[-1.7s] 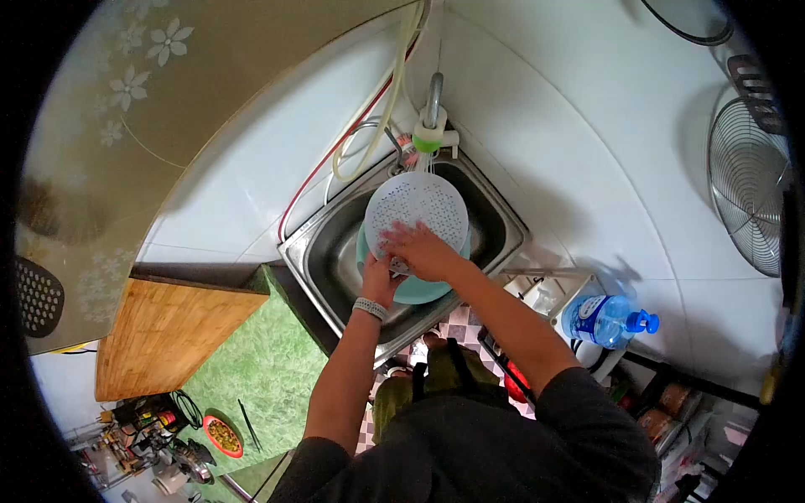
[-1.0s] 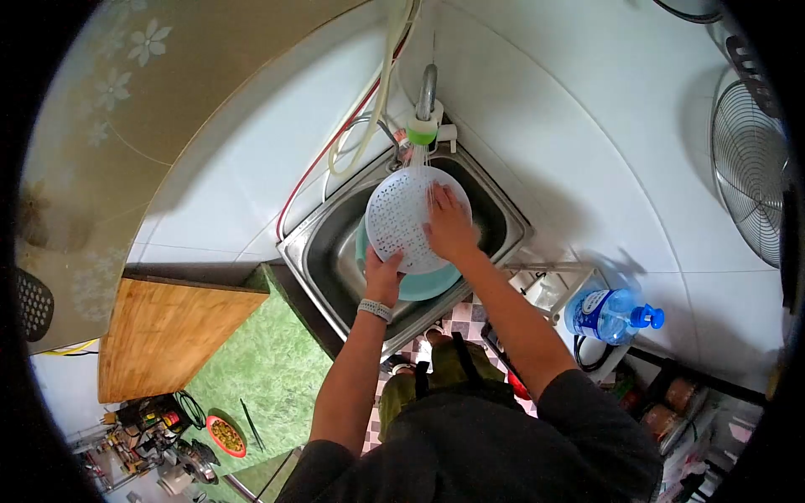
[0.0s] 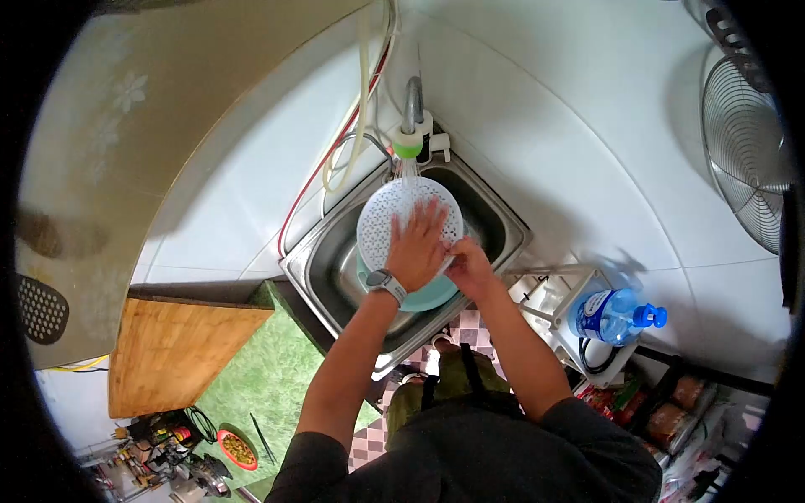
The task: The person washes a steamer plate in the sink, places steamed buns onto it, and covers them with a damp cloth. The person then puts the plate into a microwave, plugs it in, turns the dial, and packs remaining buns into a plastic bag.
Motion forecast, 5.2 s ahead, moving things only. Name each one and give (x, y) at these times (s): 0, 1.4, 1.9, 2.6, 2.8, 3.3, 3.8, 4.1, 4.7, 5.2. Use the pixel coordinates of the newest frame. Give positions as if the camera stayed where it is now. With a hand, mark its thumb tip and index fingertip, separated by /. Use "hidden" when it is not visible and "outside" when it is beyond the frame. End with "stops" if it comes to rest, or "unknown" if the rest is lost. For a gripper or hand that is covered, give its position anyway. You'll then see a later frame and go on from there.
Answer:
white perforated steamer plate: (409, 228) (398, 231) (429, 223) (412, 236) (409, 242) (404, 237) (412, 227) (420, 217) (405, 236) (430, 228)
left hand: (444, 244)/(443, 209) (378, 276)/(381, 243) (402, 260)/(405, 248) (393, 280)/(391, 261) (390, 285)/(385, 265) (390, 282)/(387, 261) (400, 270)/(390, 245) (414, 253)/(412, 219) (419, 218)/(414, 193) (391, 227)/(401, 214)
right hand: (455, 248)/(444, 232) (434, 221)/(427, 218) (422, 212)/(422, 200) (392, 247)/(385, 242) (414, 258)/(410, 259) (428, 259)/(402, 240) (407, 271)/(399, 250) (436, 228)/(429, 222) (436, 234)/(424, 227) (480, 218)/(464, 209)

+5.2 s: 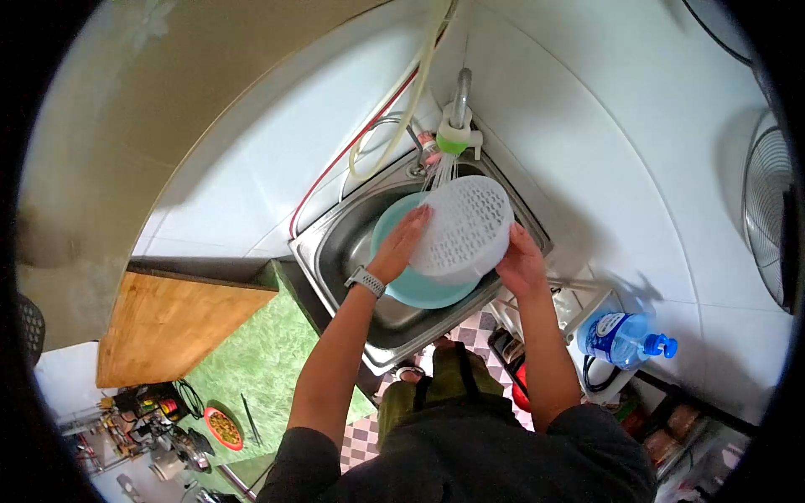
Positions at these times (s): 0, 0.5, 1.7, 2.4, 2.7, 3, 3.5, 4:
white perforated steamer plate: (459, 229) (441, 225) (452, 244) (416, 238) (432, 215) (445, 239) (441, 233) (439, 225)
left hand: (419, 223)/(429, 210) (435, 259)/(425, 223) (359, 300)/(360, 289) (346, 319)/(351, 308) (354, 308)/(361, 297) (356, 300)/(363, 288) (404, 252)/(405, 238) (395, 241)/(397, 219)
right hand: (513, 226)/(496, 214) (459, 205)/(453, 203) (485, 251)/(481, 247) (454, 240)/(454, 235) (462, 229)/(462, 223) (472, 242)/(470, 235) (477, 242)/(483, 225) (472, 250)/(485, 232)

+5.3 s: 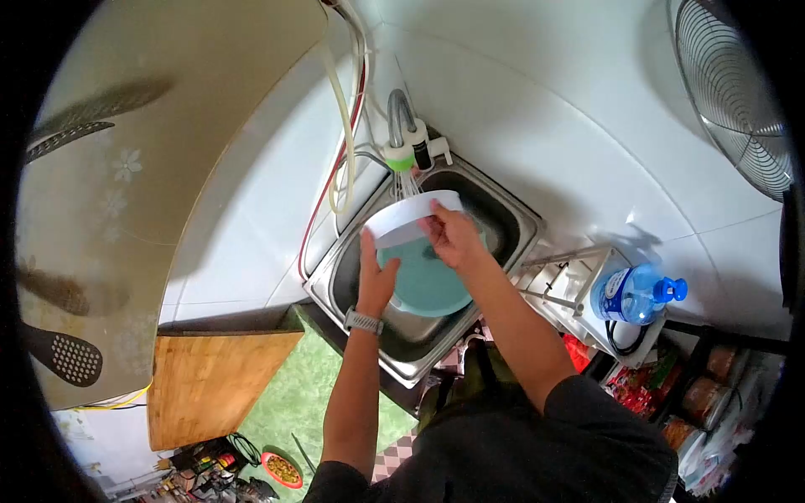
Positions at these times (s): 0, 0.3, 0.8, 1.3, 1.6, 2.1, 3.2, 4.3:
white perforated steamer plate: (413, 218) (412, 238) (447, 249) (417, 250) (399, 255) (387, 259) (344, 305) (400, 283)
white faucet handle: (440, 148) (440, 148) (440, 148) (440, 148) (440, 148) (440, 148) (439, 154) (410, 189)
left hand: (395, 259)/(368, 227) (363, 257)/(366, 250) (403, 227)/(406, 223) (394, 291)/(385, 257) (383, 289)/(373, 275) (355, 286)/(345, 281) (340, 342)/(330, 336) (358, 364)/(363, 349)
right hand: (436, 203)/(431, 207) (441, 249)/(432, 241) (481, 289)/(473, 282) (454, 239)/(461, 216) (426, 226)/(422, 211) (457, 241)/(451, 221) (449, 165)/(446, 159) (427, 263)/(427, 248)

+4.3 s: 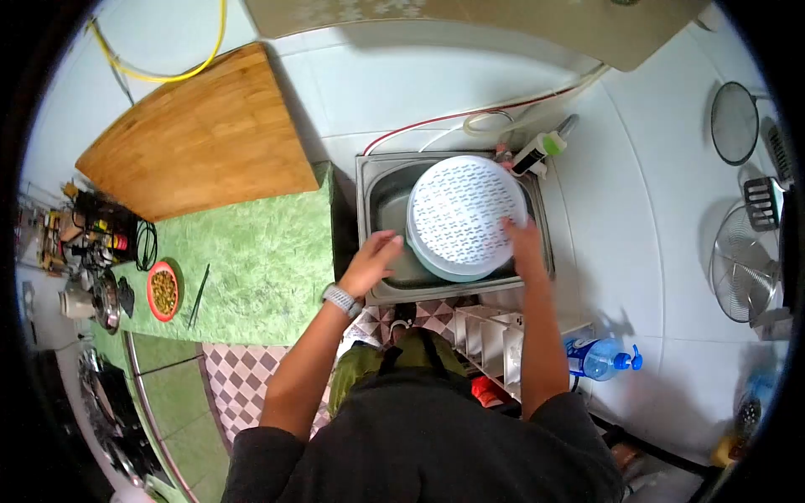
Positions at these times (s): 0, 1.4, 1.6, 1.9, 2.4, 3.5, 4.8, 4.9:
white perforated steamer plate: (467, 215) (455, 221) (529, 245) (472, 211) (490, 202) outside outside outside
orange round stool: hidden (324, 463) (323, 466) (325, 464) (325, 464) (325, 464) outside outside
left hand: (395, 238)/(394, 235) (287, 460)/(288, 454) (293, 466)/(296, 461) (315, 476)/(318, 472) (319, 493)/(319, 488) outside outside outside
right hand: (505, 218)/(504, 212) (477, 231)/(479, 212) (548, 228)/(550, 218) (494, 218)/(490, 214) (521, 192)/(528, 176) (303, 470)/(303, 460) outside outside

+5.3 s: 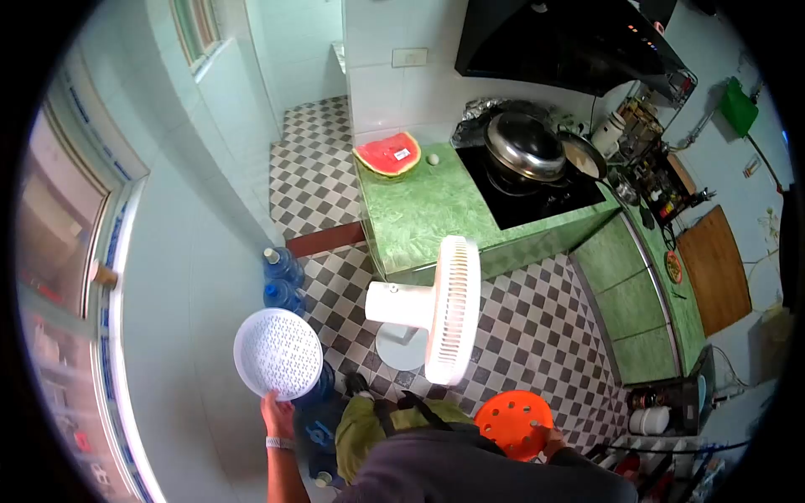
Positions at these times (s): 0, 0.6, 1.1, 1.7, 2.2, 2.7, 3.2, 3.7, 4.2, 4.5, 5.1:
white perforated steamer plate: (278, 355) (290, 218) (287, 183) (297, 127) (286, 102) (283, 74) (283, 62) (283, 64) (283, 65) (300, 49) (348, 36)
orange round stool: (513, 425) (441, 444) (376, 399) hidden hidden (300, 140) (325, 103) (312, 78) stops
left hand: (275, 389)/(274, 385) (273, 242)/(275, 243) (273, 199)/(274, 203) (285, 137)/(287, 140) (275, 111)/(275, 114) (271, 82)/(271, 83) (270, 69)/(271, 71) (273, 68)/(274, 71) (274, 69)/(275, 72) (289, 54)/(290, 56) (338, 39)/(339, 40)
right hand: (539, 423)/(546, 419) (461, 459)/(470, 458) (396, 406)/(408, 411) (379, 250)/(390, 258) (340, 191)/(348, 200) (306, 147)/(310, 160) (332, 109)/(334, 116) (317, 81)/(318, 85) (303, 89)/(305, 92) (323, 81)/(323, 81) (351, 53)/(360, 56)

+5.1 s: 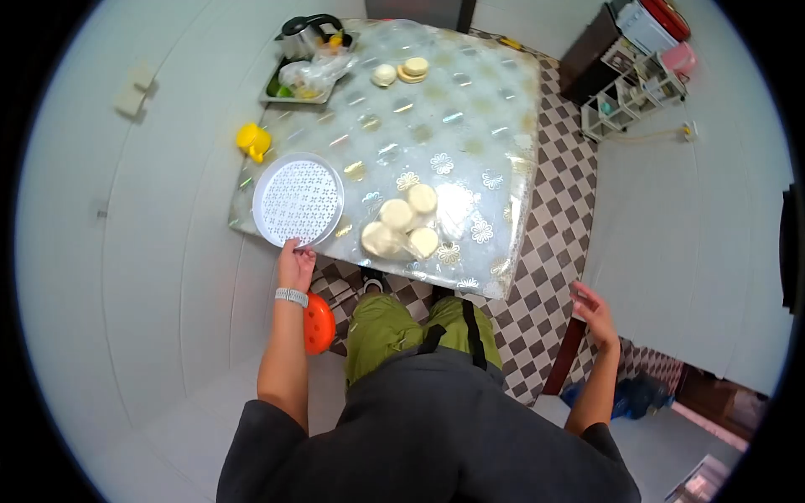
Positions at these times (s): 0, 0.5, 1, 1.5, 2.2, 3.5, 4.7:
white perforated steamer plate: (298, 201) (355, 167) stops
clear plastic bag of buns: (402, 226) (402, 226) (404, 217) (394, 218) (380, 206) (397, 203) (387, 202)
white steamed bun: (423, 241) (423, 241) (421, 240) (420, 242) (421, 218) (451, 161) (327, 153)
left hand: (296, 238)/(297, 237) (342, 197)/(342, 207) (379, 242)/(388, 235) (348, 226)/(353, 222) (347, 230)/(352, 226) (366, 235)/(370, 233) (361, 241)/(367, 236)
right hand: (575, 307)/(578, 283) (463, 296)/(471, 283) (423, 258)/(435, 225) (418, 257)/(432, 229) (416, 234)/(436, 204) (441, 193)/(473, 172) (338, 164)/(339, 148)

